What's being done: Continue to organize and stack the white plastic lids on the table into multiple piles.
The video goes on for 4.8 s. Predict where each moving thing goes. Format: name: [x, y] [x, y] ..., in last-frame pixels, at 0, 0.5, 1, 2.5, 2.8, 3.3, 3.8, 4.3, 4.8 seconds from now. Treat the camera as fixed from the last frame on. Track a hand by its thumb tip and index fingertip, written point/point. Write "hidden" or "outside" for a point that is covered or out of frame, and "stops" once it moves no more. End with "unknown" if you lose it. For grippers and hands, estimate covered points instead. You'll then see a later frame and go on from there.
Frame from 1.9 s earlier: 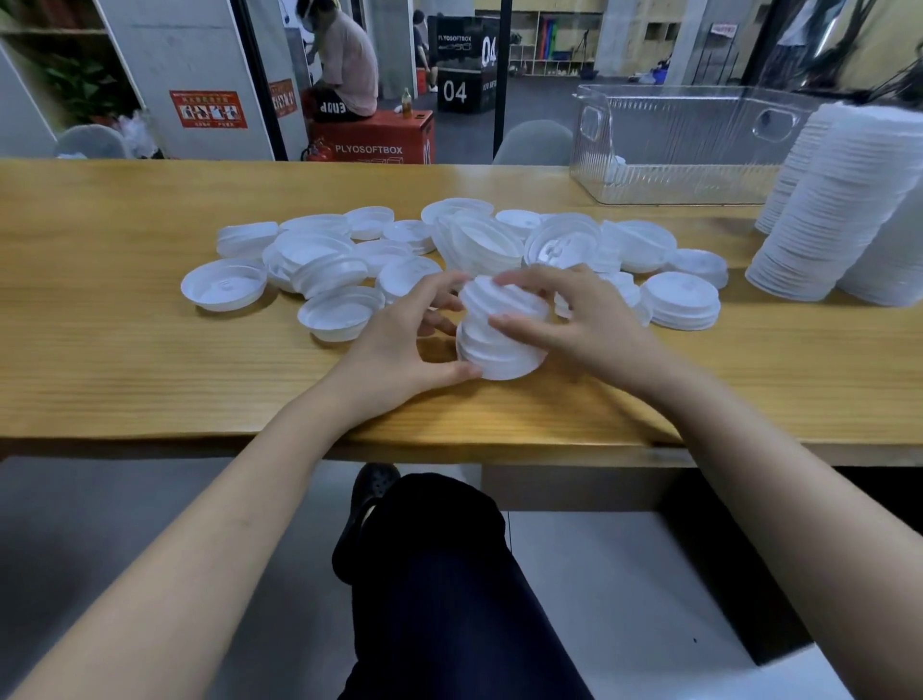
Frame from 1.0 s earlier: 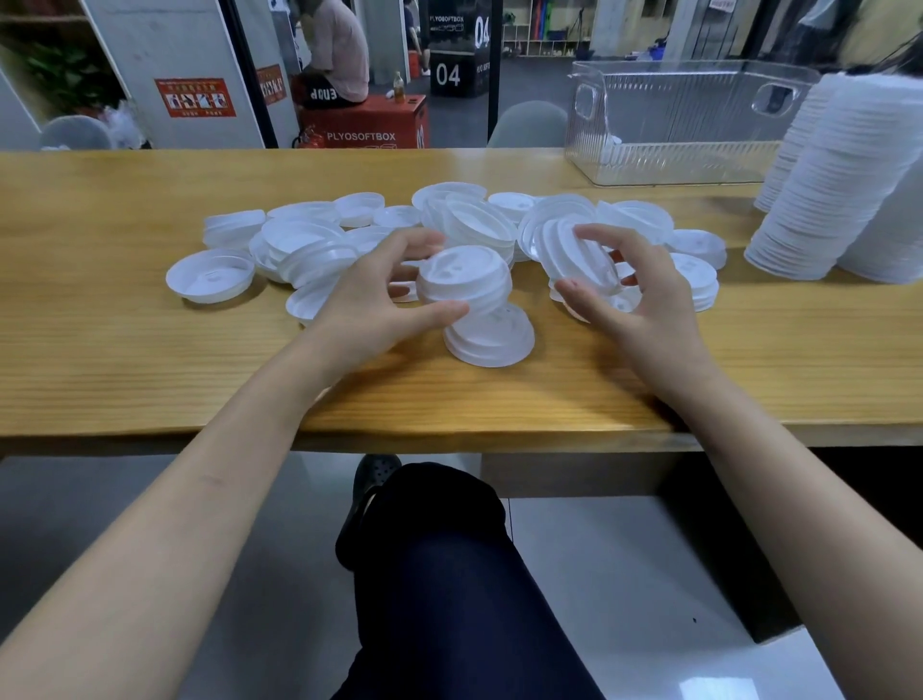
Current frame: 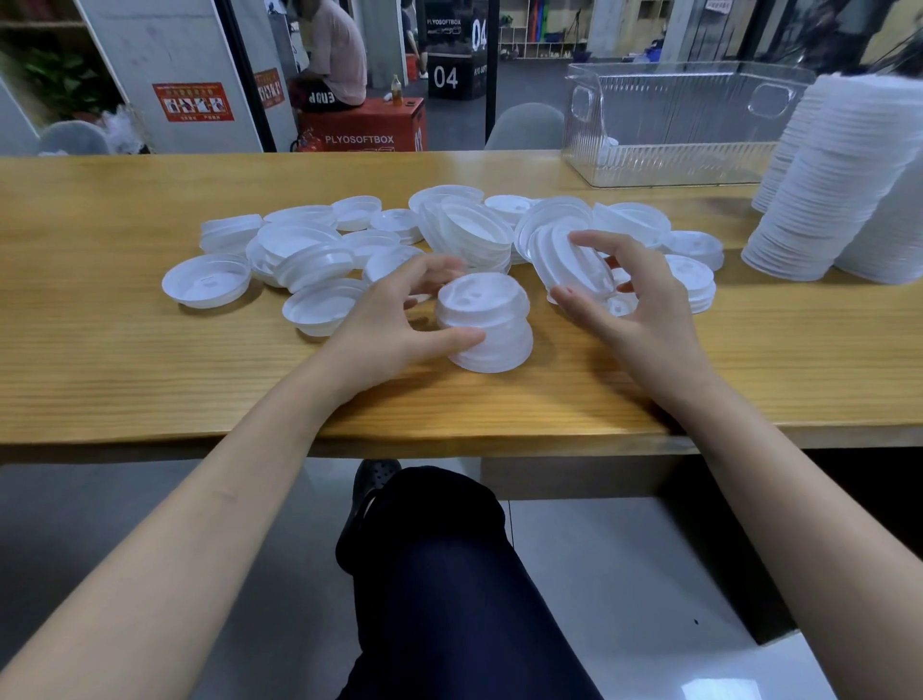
small stack of white plastic lids: [573, 260] [570, 260] [506, 293] [481, 318] [481, 318] [481, 318] [481, 318] hidden hidden
small stack of white plastic lids: [482, 302] [487, 323] [474, 330] hidden hidden hidden hidden hidden hidden
small stack of white plastic lids: hidden hidden hidden [588, 279] [588, 280] [592, 283] [554, 255] [482, 311] [481, 316]
left hand: [486, 337]/[469, 268] [484, 359]/[478, 288] [442, 288]/[436, 257] [451, 325]/[459, 304] [455, 327]/[460, 304] [455, 329]/[462, 307] [446, 306]/[451, 275] [438, 305]/[448, 288] [445, 316]/[454, 295]
right hand: [554, 291]/[570, 242] [554, 291]/[570, 240] [497, 321]/[494, 273] [578, 272]/[600, 231] [570, 286]/[590, 255] [585, 303]/[601, 276] [547, 277]/[560, 236] [483, 343]/[482, 296] [482, 357]/[498, 318]

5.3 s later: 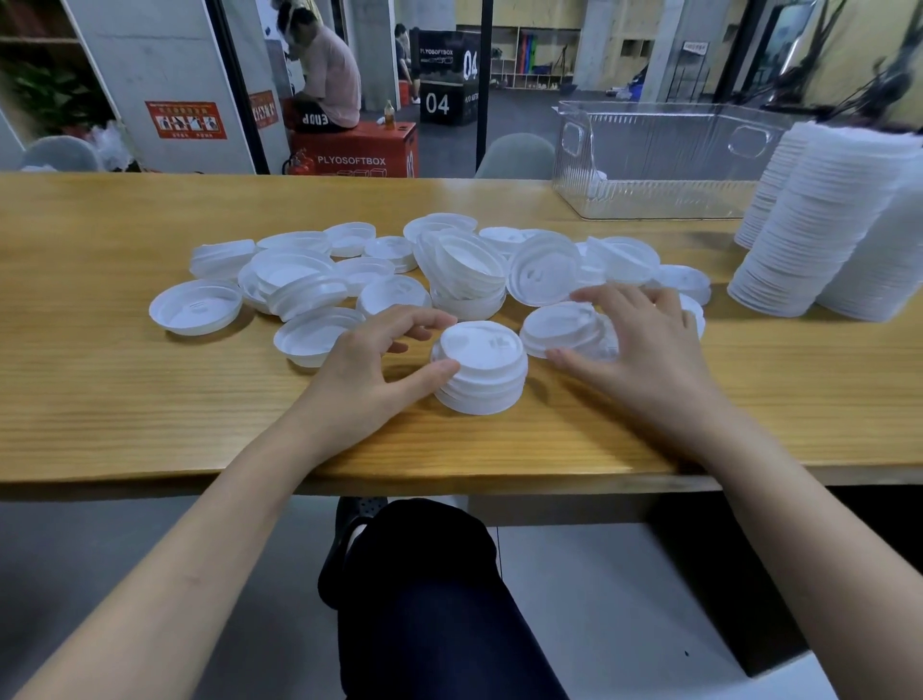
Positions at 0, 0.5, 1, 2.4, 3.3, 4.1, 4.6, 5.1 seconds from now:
white plastic lid: [562, 329] [567, 314] [479, 337] [481, 348] hidden hidden hidden hidden
white plastic lid: [598, 345] [598, 345] [598, 345] [573, 352] [507, 326] [485, 329] [465, 325] [465, 325]
small stack of white plastic lids: [470, 261] [470, 261] [470, 261] [470, 261] [470, 261] [470, 261] [465, 244] [460, 246]
left hand: [460, 364]/[461, 325] [456, 358]/[462, 328] [420, 310]/[452, 307] [470, 394]/[472, 342] [427, 335]/[459, 300] [442, 338]/[462, 308] [420, 223]/[431, 220] [424, 268]/[435, 250]
right hand: [549, 346]/[570, 295] [558, 329]/[586, 306] [483, 370]/[496, 329] [601, 317]/[604, 302] [507, 357]/[503, 312] [480, 360]/[479, 315] [468, 238]/[470, 234] [478, 274]/[483, 260]

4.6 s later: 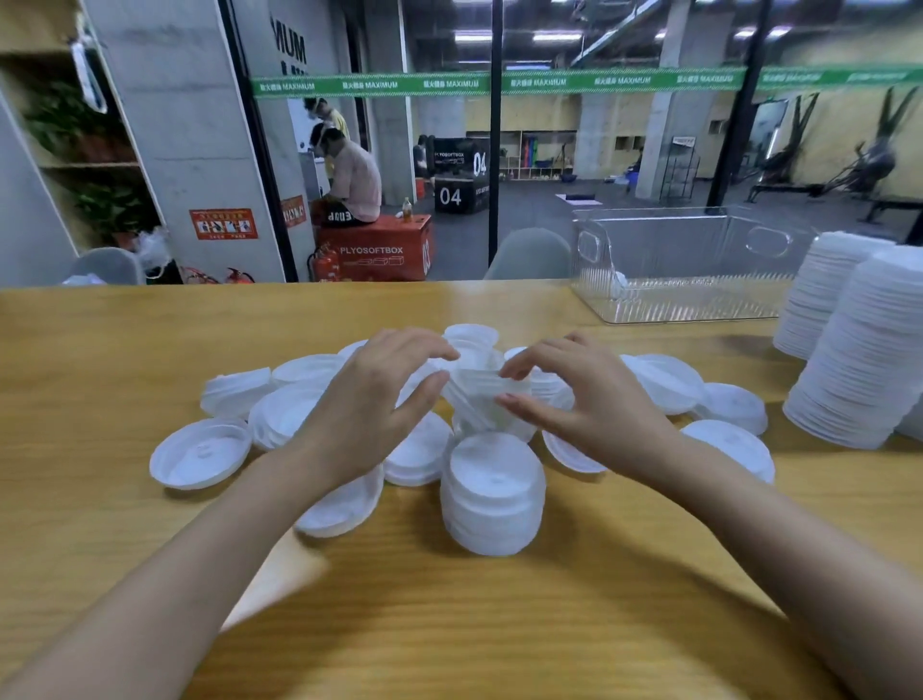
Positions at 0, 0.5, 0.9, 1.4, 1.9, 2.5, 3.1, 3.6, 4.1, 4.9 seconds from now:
small stack of white plastic lids: [493, 390] [484, 379] [524, 370] [535, 373] [547, 376] [569, 376] [564, 426] [533, 427] [495, 486] [496, 491]
white plastic lid: [580, 443] [580, 443] [580, 443] [580, 443] [580, 443] [580, 443] [580, 443] [580, 443] [580, 443] [576, 461]
left hand: [444, 371]/[455, 360] [448, 415]/[459, 389] [424, 407]/[438, 395] [444, 416]/[457, 401] [444, 416]/[458, 403] [483, 485]/[482, 433] [504, 548]/[494, 447] [485, 564]/[467, 435] [483, 551]/[464, 429] [510, 551]/[473, 433]
right hand: [498, 392]/[499, 377] [507, 412]/[511, 394] [551, 354]/[552, 336] [526, 403]/[526, 372] [541, 415]/[539, 374] [562, 410]/[566, 372] [552, 449]/[565, 420] [552, 458]/[539, 414] [517, 536]/[495, 475] [583, 511]/[586, 493]

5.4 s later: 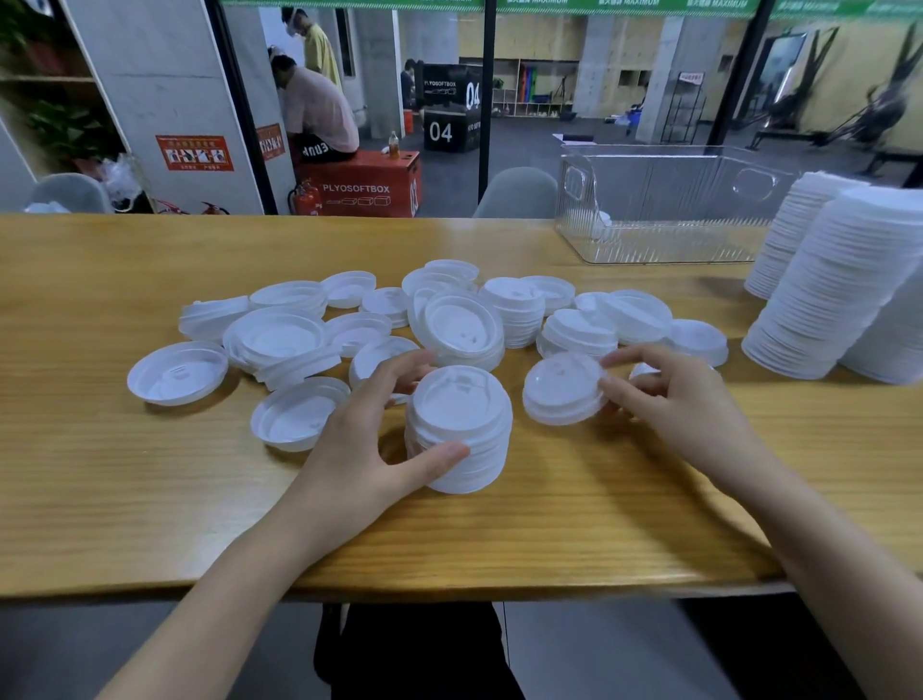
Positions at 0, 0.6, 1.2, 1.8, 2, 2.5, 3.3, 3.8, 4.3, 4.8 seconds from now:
white plastic lid: [564, 385] [555, 377] [461, 396] [505, 368] stops
left hand: [467, 455]/[440, 356] [466, 460]/[441, 356] [462, 457]/[429, 346] [499, 419]/[474, 346] [515, 401]/[499, 338] [518, 393]/[509, 332] [512, 397]/[509, 330] [499, 391]/[500, 351] [497, 392]/[502, 351] [498, 381]/[489, 323]
right hand: [599, 380]/[599, 371] [549, 410]/[553, 371] [474, 440]/[459, 382] [569, 348]/[572, 313] [576, 341]/[586, 303] [580, 353]/[579, 336] [581, 367]/[581, 334] [571, 372]/[583, 341] [587, 347]/[590, 323] [574, 342]/[579, 319]

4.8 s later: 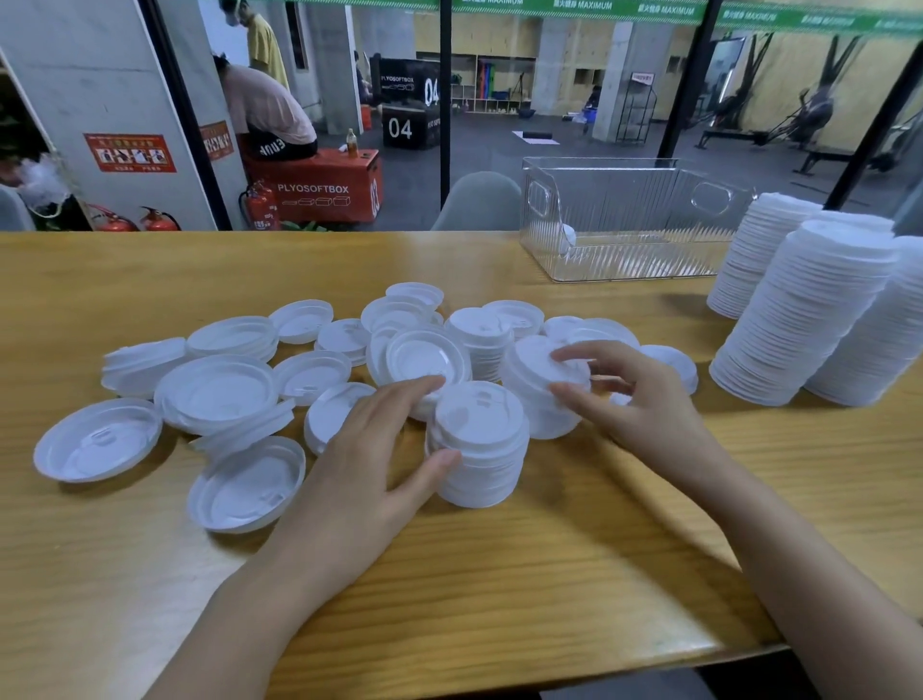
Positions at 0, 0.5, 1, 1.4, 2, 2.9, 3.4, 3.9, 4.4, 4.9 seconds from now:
small stack of white plastic lids: [547, 368] [480, 403] [474, 412] [469, 412] [469, 412] hidden hidden hidden hidden hidden
white plastic lid: [549, 414] [549, 414] [549, 414] [538, 405] [559, 449] [469, 403] [466, 409] [471, 412] [471, 412] hidden
small stack of white plastic lids: [651, 419] [651, 419] [651, 419] [651, 419] [651, 419] [651, 419] [651, 419] [648, 420] [633, 417] [484, 389]
left hand: [466, 453]/[454, 383] [456, 461]/[434, 375] [488, 459]/[473, 390] [476, 469]/[479, 413] [473, 469]/[472, 408] [463, 483]/[418, 357] [465, 468]/[454, 386] [454, 463]/[461, 401] [452, 465]/[460, 401] [451, 450]/[420, 362]
right hand: [546, 392]/[550, 365] [491, 440]/[487, 400] [504, 453]/[490, 399] [552, 453]/[549, 428] [595, 426]/[596, 424] [466, 441]/[460, 383] [463, 450]/[460, 384] [616, 433]/[644, 382] [609, 429]/[636, 389] [485, 428]/[479, 361]

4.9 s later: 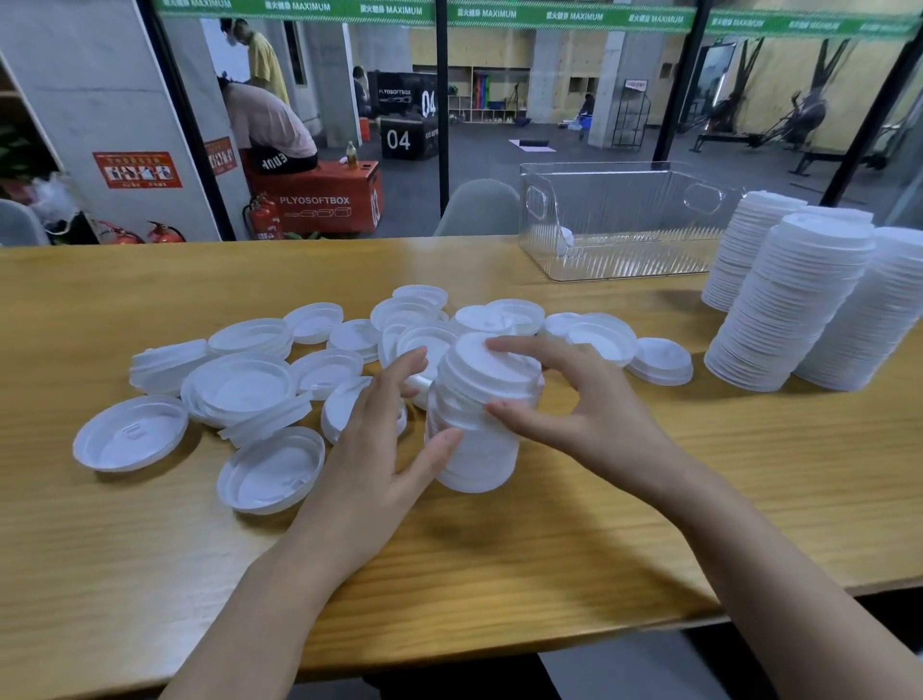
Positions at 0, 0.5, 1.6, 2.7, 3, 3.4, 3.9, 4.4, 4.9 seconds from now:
small stack of white plastic lids: [490, 371] [476, 385] [478, 384] [478, 384] [478, 384] hidden hidden hidden hidden
white plastic lid: [600, 339] [600, 339] [587, 352] [557, 392] [560, 348] [481, 365] [477, 376] stops
white plastic lid: hidden hidden hidden [545, 414] [546, 405] [546, 405] [546, 405] [542, 407] [570, 401]
left hand: [462, 428]/[431, 350] [452, 420]/[456, 355] [462, 428]/[477, 383] [461, 431]/[477, 385] [459, 428]/[465, 363] [442, 415]/[426, 337] [459, 429]/[473, 383] [459, 430]/[475, 385] [459, 431]/[476, 391]
right hand: [493, 406]/[485, 348] [474, 427]/[464, 359] [574, 372]/[565, 369] [562, 416]/[573, 387] [559, 376]/[563, 344] [498, 405]/[481, 364] [492, 418]/[477, 362] [558, 450]/[553, 432] [605, 393]/[606, 379]

